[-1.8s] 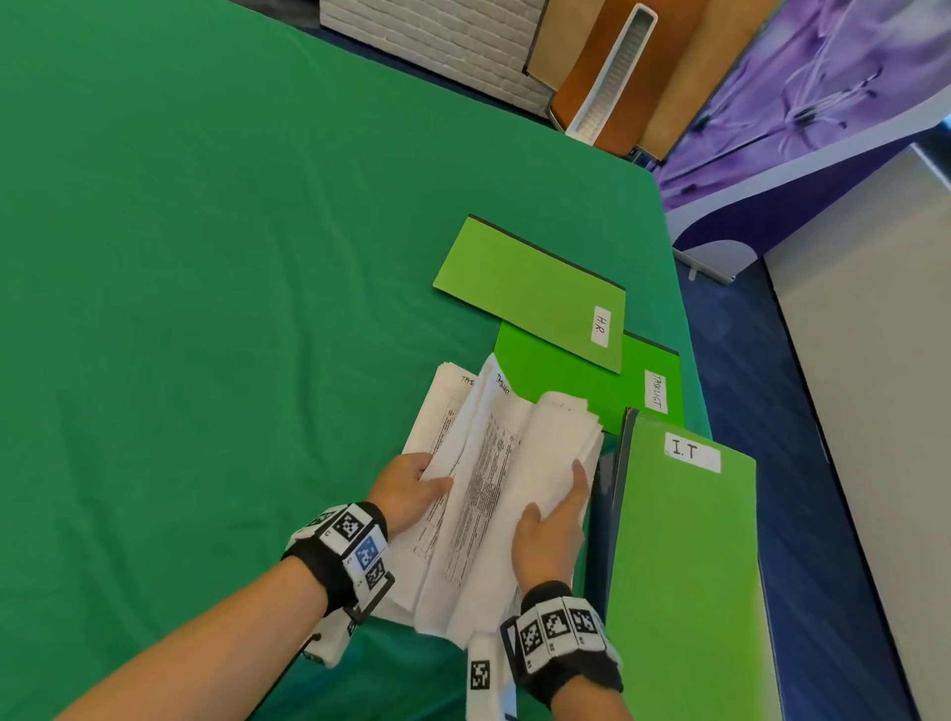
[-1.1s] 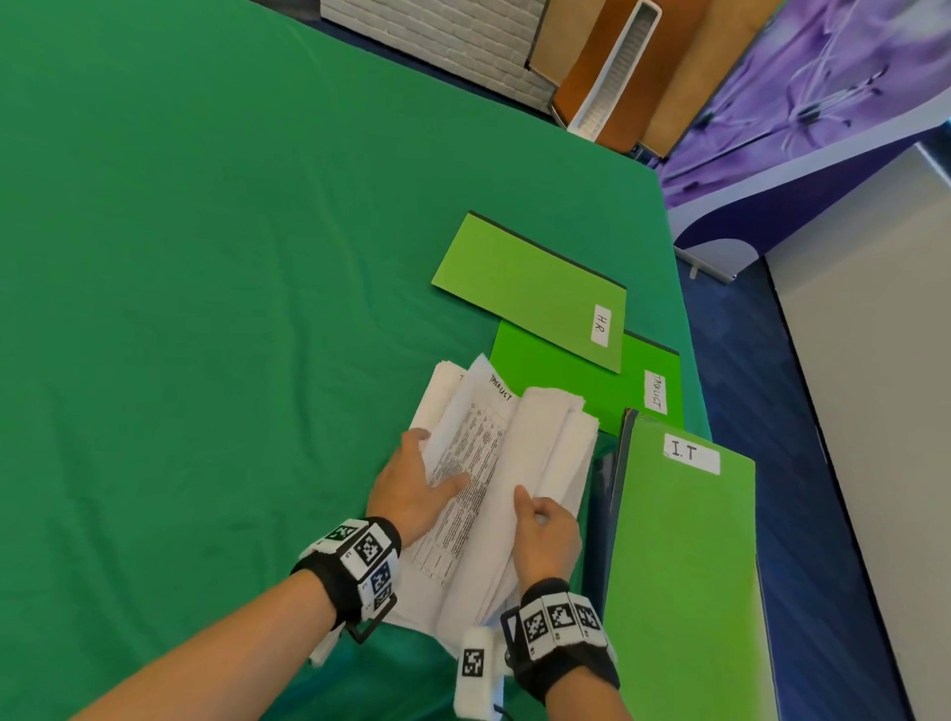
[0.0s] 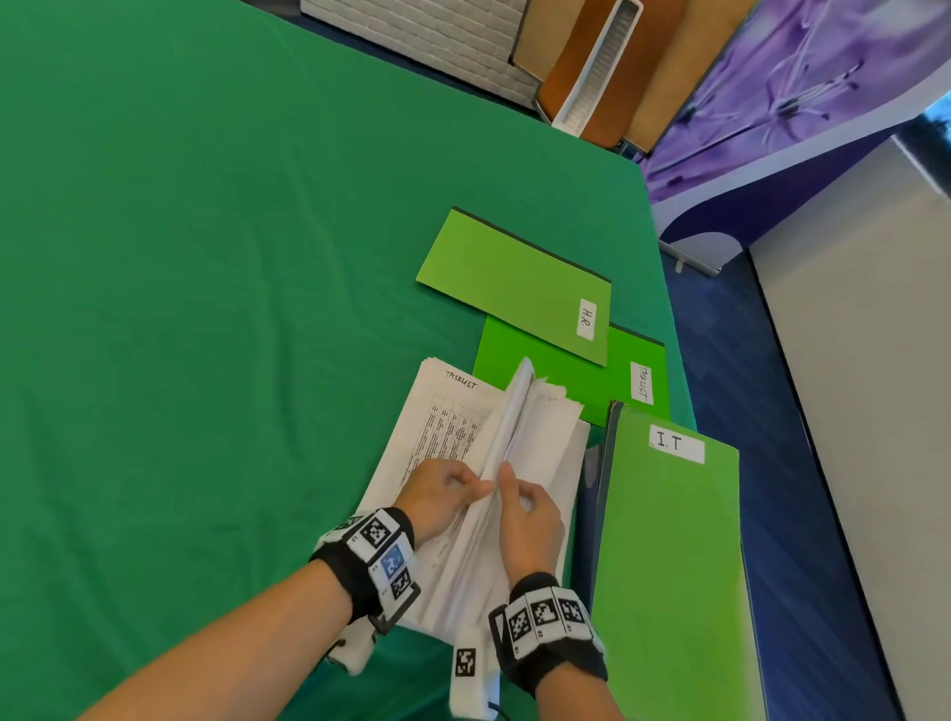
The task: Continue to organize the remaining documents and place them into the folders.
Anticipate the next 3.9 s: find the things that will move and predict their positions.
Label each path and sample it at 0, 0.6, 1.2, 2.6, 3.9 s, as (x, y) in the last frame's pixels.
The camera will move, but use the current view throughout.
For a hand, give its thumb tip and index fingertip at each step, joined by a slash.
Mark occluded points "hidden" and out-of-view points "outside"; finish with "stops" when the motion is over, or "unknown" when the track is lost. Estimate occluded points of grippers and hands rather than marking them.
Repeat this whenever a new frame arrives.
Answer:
left hand: (491, 481)/(480, 493) (459, 468)/(457, 483) (414, 463)/(392, 461) (434, 457)/(428, 425) (473, 475)/(434, 485)
right hand: (512, 468)/(506, 480) (515, 460)/(511, 483) (502, 492)/(514, 491) (526, 497)/(504, 493) (493, 475)/(495, 473)

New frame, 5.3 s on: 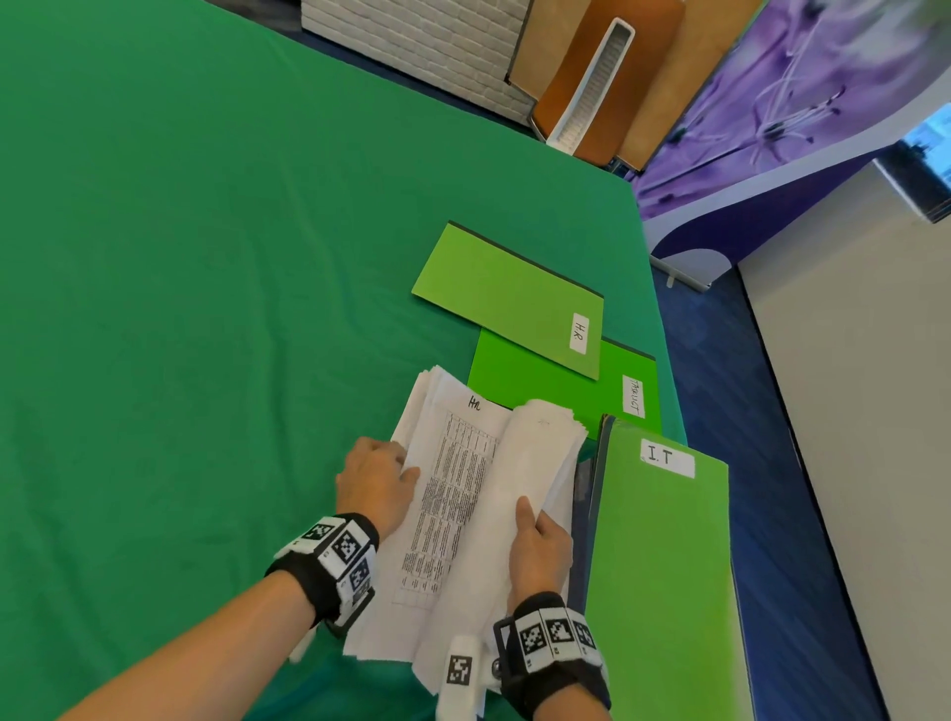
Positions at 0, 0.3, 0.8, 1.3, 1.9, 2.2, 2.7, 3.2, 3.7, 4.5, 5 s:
paper stack headed TASK LIST: (505, 528) (497, 526) (496, 523) (497, 518) (501, 520) (502, 521) (496, 524) (511, 526) (518, 540) (526, 544) (513, 547)
left hand: (421, 465)/(407, 469) (513, 515)/(493, 495) (486, 485)/(472, 522) (486, 479)/(489, 490) (449, 481)/(434, 500) (458, 486)/(426, 499) (466, 486)/(443, 502) (427, 464)/(415, 481) (529, 533)/(496, 496) (518, 502)/(490, 492) (442, 483)/(412, 477)
right hand: (524, 501)/(510, 536) (512, 494)/(490, 522) (508, 487)/(485, 500) (488, 485)/(482, 506) (512, 514)/(505, 528) (520, 525)/(553, 472) (512, 498)/(500, 521) (526, 505)/(528, 520) (556, 496)/(518, 530) (554, 492)/(554, 547) (532, 512)/(533, 544)

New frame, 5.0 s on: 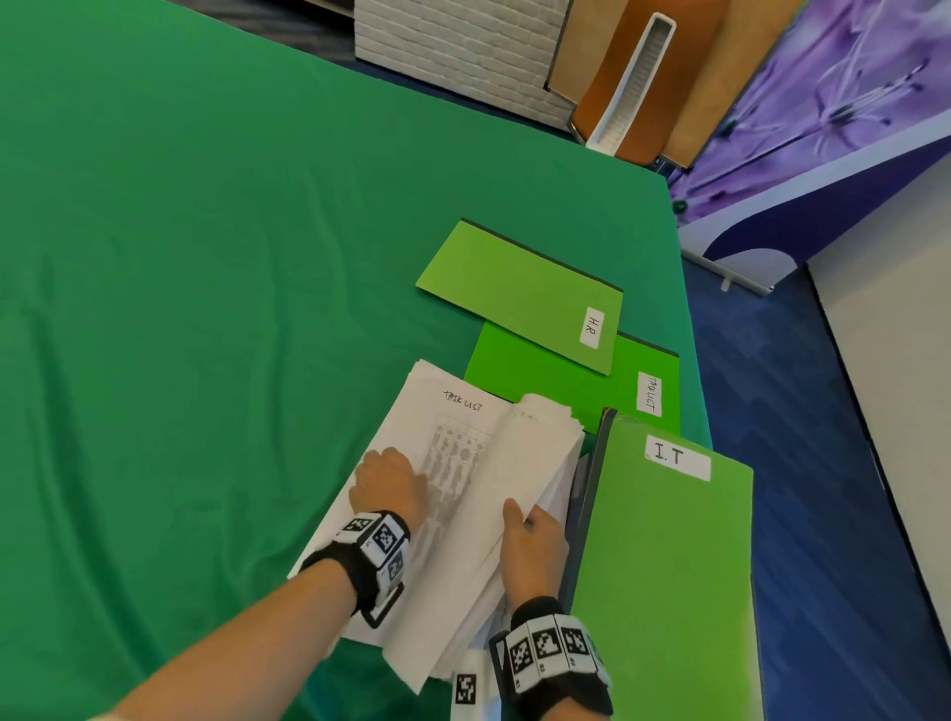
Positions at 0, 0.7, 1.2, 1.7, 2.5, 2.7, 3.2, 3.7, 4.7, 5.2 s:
paper stack headed TASK LIST: (487, 535) (483, 528) (492, 523) (477, 470) (497, 431) (505, 413) (592, 475) (614, 455) (612, 532) (637, 556)
paper stack headed HR: (416, 505) (414, 502) (435, 551) stops
bright green TASKLIST folder: (572, 379) (572, 379) (572, 379) (572, 379) (572, 379) (572, 379) (572, 379) (546, 356) (408, 438) (414, 437)
left hand: (422, 467)/(395, 460) (448, 490)/(444, 473) (500, 492)/(485, 471) (437, 450)/(443, 434) (449, 395)/(448, 363) (467, 369)/(464, 346) (488, 360)/(471, 365) (507, 317)/(495, 335) (395, 521)/(367, 446) (412, 502)/(387, 450)
right hand: (511, 501)/(507, 533) (497, 503)/(493, 514) (511, 479)/(499, 477) (501, 486)/(572, 460) (524, 475)/(544, 450) (528, 469)/(533, 455) (629, 488)/(632, 512) (639, 471)/(645, 507) (630, 563)/(632, 572) (656, 587)/(662, 595)

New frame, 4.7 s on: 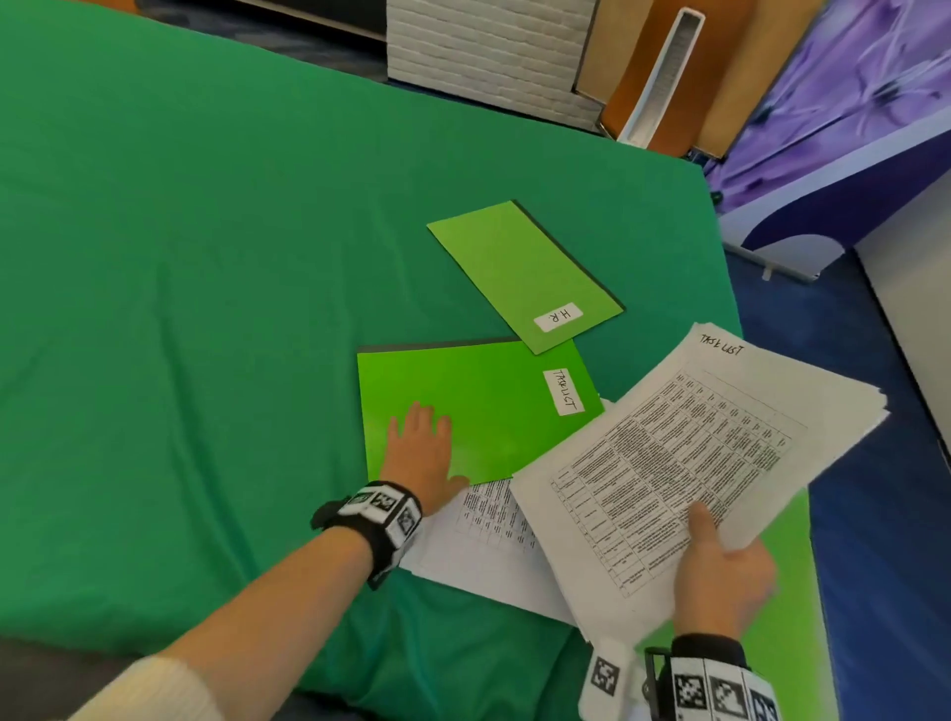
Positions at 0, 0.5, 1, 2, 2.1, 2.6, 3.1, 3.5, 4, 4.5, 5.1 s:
paper stack headed TASK LIST: (676, 476) (702, 495) (571, 481) hidden hidden hidden hidden hidden hidden hidden hidden
paper stack headed HR: (490, 535) (490, 535) (490, 535) (490, 535) (490, 535) (490, 535) (490, 535) (490, 535) (469, 473) (500, 478) (522, 483)
bright green TASKLIST folder: (473, 412) (472, 397) (410, 388) (485, 463) (487, 450) (574, 377) (770, 501) (753, 535) (726, 537) stops
left hand: (471, 477)/(442, 413) (487, 459)/(458, 418) (468, 302)/(429, 312) (444, 442)/(420, 408) (445, 432)/(424, 390) (503, 390)/(481, 357) (652, 480)/(636, 469) (646, 510)/(637, 472) (596, 483)/(577, 483) (448, 469)/(414, 461) (501, 450)/(483, 442)
right hand: (696, 501)/(698, 512) (722, 520)/(728, 529) (602, 494)/(609, 491) (550, 492)/(550, 515) (539, 485)/(561, 496) (640, 447)/(688, 437) (856, 548)/(890, 527) (823, 569)/(840, 560) (764, 536)/(785, 521) (592, 495)/(604, 471) (562, 489)/(588, 497)

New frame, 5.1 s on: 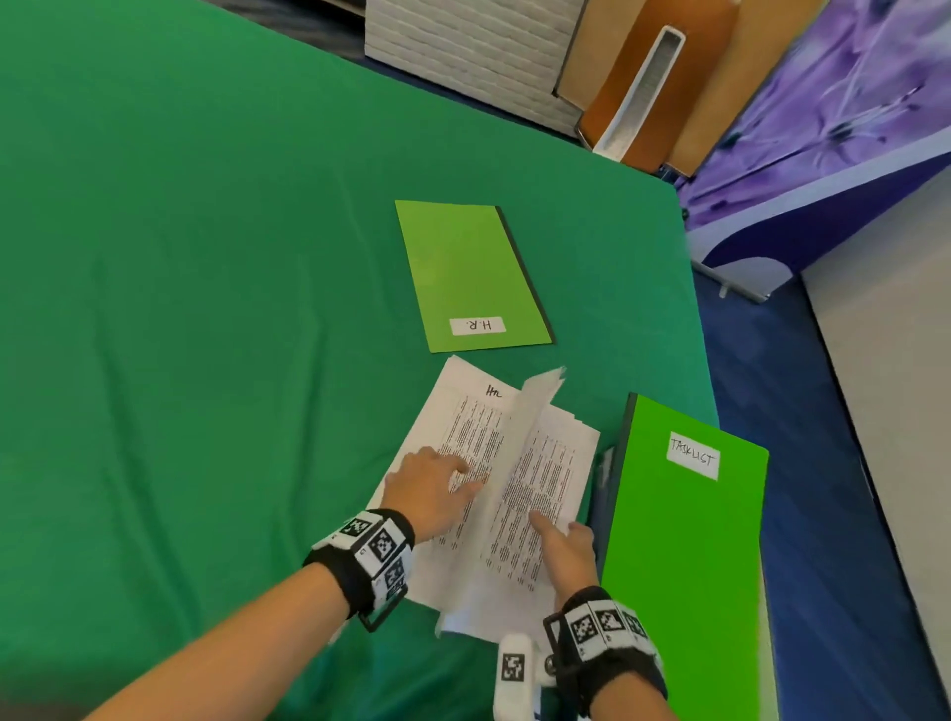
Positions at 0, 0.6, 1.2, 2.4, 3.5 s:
paper stack headed HR: (487, 498) (475, 486) (481, 482) (504, 387) (462, 325)
left hand: (473, 479)/(454, 467) (456, 448)/(452, 461) (489, 452)/(440, 447) (454, 412)/(455, 368) (492, 285)/(456, 266)
right hand: (532, 517)/(556, 523) (522, 511)/(532, 531) (519, 507)/(531, 531) (541, 439)/(551, 428) (577, 366)/(584, 354)

